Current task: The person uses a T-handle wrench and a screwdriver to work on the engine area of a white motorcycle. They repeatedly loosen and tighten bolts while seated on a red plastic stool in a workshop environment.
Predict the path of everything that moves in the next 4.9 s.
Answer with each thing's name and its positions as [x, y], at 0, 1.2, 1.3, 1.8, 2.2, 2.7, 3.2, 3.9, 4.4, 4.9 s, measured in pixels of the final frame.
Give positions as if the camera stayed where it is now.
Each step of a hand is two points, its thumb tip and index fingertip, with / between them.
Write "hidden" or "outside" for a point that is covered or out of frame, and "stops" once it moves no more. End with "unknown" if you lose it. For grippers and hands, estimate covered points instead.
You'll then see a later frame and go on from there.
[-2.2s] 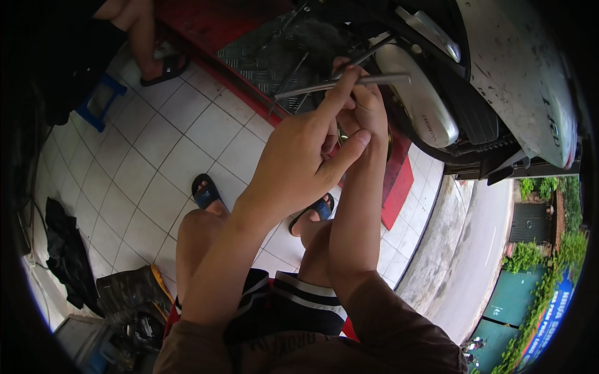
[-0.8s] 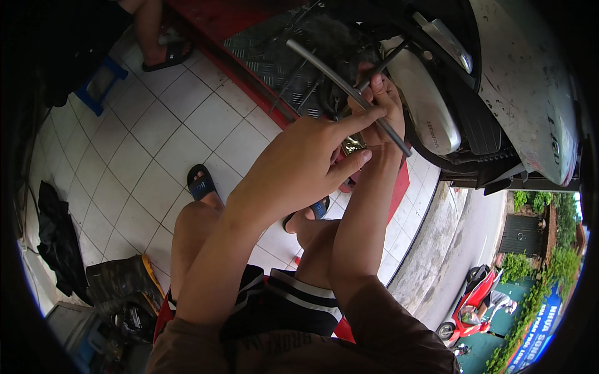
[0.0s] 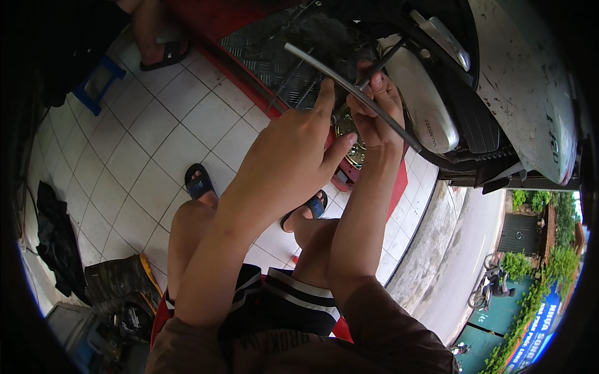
steel T-handle wrench: [371, 72] [385, 61] [386, 61] [375, 81] [337, 133] [330, 169] [333, 186] [324, 187] [325, 176] [343, 114]
left hand: [345, 142]/[326, 94] [397, 152]/[372, 62] [399, 155]/[372, 61] [403, 154]/[376, 69] [325, 96]/[333, 116] [372, 144]/[367, 143] [361, 136]/[364, 132] [374, 137]/[382, 131] [365, 127]/[367, 122] [291, 64]/[288, 65]
right hand: [376, 71]/[359, 64] [384, 75]/[368, 86] [381, 74]/[365, 83] [367, 70]/[355, 74] [326, 156]/[321, 170] [338, 178]/[330, 174] [327, 188]/[319, 182] [320, 190]/[312, 184] [336, 186]/[328, 182] [355, 141]/[358, 151]

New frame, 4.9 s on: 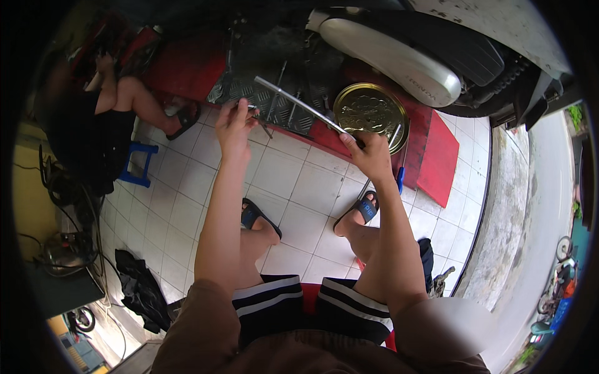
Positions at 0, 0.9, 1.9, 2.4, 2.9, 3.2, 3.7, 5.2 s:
steel T-handle wrench: [320, 116] [321, 117] [322, 117] [323, 119] [316, 123] [318, 140] [319, 162] [356, 118]
small metal bolt: [253, 109] [258, 93] [262, 92] [264, 92] [261, 76] [279, 76] [287, 85] [372, 30]
left hand: [245, 100]/[246, 101] [259, 87]/[258, 90] [261, 85]/[262, 87] [261, 85]/[262, 87] [260, 87]/[258, 81] [281, 94]/[277, 82] [299, 106]/[290, 88] [377, 46]/[373, 22]
right hand: [342, 137]/[355, 143] [353, 138]/[367, 146] [354, 141]/[364, 151] [354, 142]/[363, 153] [342, 153]/[347, 163] [328, 179]/[333, 185] [316, 189]/[326, 199] [347, 127]/[341, 139]

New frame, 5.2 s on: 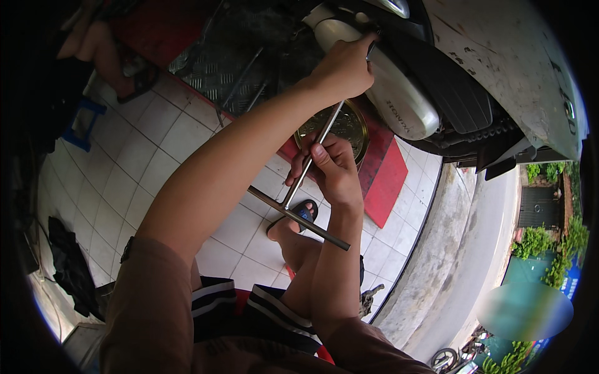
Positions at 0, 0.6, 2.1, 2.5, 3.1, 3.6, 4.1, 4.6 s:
steel T-handle wrench: [325, 131] [318, 123] [290, 87] [294, 91] [319, 87] [322, 94] [325, 92] [319, 94]
left hand: [369, 61]/[376, 37] [371, 52]/[375, 30] [247, 195]/[242, 132] [268, 201]/[260, 127] [284, 205]/[283, 142] [290, 204]/[279, 138] [310, 225]/[309, 160] [293, 207]/[276, 132]
right hand: [315, 140]/[303, 151] [309, 131]/[296, 142] [273, 99]/[263, 96] [290, 97]/[279, 93] [307, 101]/[294, 95] [316, 102]/[307, 97] stops

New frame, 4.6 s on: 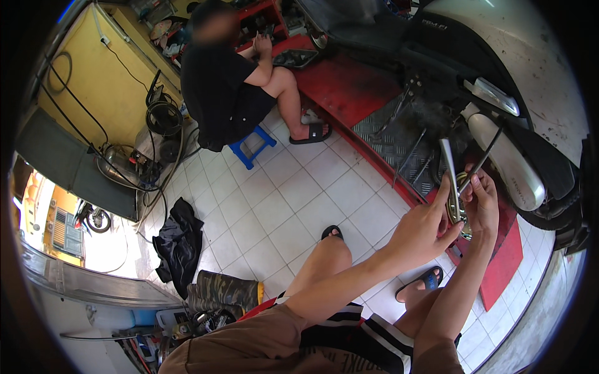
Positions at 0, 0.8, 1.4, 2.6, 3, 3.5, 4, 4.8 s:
steel T-handle wrench: [478, 166] [487, 167] [479, 163] [491, 247] [495, 229] [486, 214] [480, 210] [490, 223]
small metal bolt: hidden hidden hidden hidden [472, 220] [448, 179] [448, 176] [520, 153]
left hand: [462, 227]/[460, 183] [459, 230]/[457, 175] [445, 202]/[465, 186] [465, 233]/[466, 227] [471, 224]/[470, 221] [449, 179]/[452, 177] [449, 177]/[453, 175] [518, 162]/[520, 156]
right hand: [473, 172]/[467, 169] [478, 173]/[468, 170] [472, 166]/[463, 171] [496, 253]/[495, 258] [501, 242]/[501, 253] [499, 229]/[503, 243] [495, 225]/[500, 240] [484, 235]/[472, 241]

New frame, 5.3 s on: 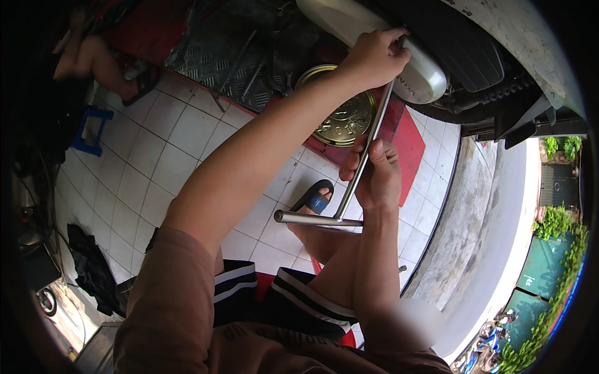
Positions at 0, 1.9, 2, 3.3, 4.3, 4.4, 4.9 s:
steel T-handle wrench: [373, 134] [371, 98] [378, 103] [376, 100] [376, 101] [373, 100] [390, 95]
left hand: [408, 53]/[406, 33] [323, 228]/[318, 158] [326, 226]/[319, 155] [333, 206]/[291, 134] [345, 222]/[338, 160] [336, 208]/[309, 144] [330, 192]/[368, 151]
right hand: [380, 139]/[355, 149] [354, 118]/[336, 111] [354, 117]/[335, 110] [372, 107]/[351, 98] [367, 103]/[348, 94] stops

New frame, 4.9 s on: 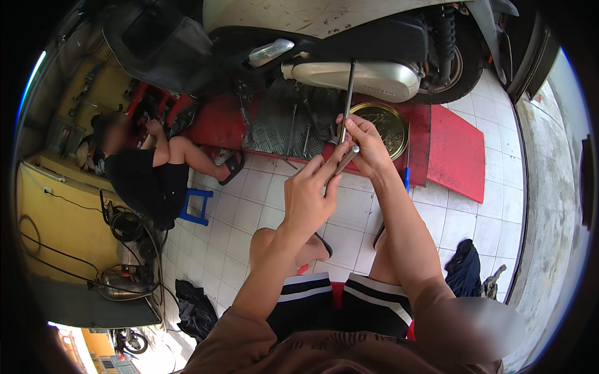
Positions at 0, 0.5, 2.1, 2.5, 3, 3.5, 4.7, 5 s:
steel T-handle wrench: [347, 109] [345, 123] hidden hidden hidden hidden [387, 294] [377, 312]
left hand: [337, 182]/[340, 147] [346, 193]/[351, 185] [324, 373]/[332, 355] [314, 358]/[319, 343] [324, 369]/[332, 356] unknown
right hand: [344, 119]/[336, 123] [343, 139]/[337, 143] unknown

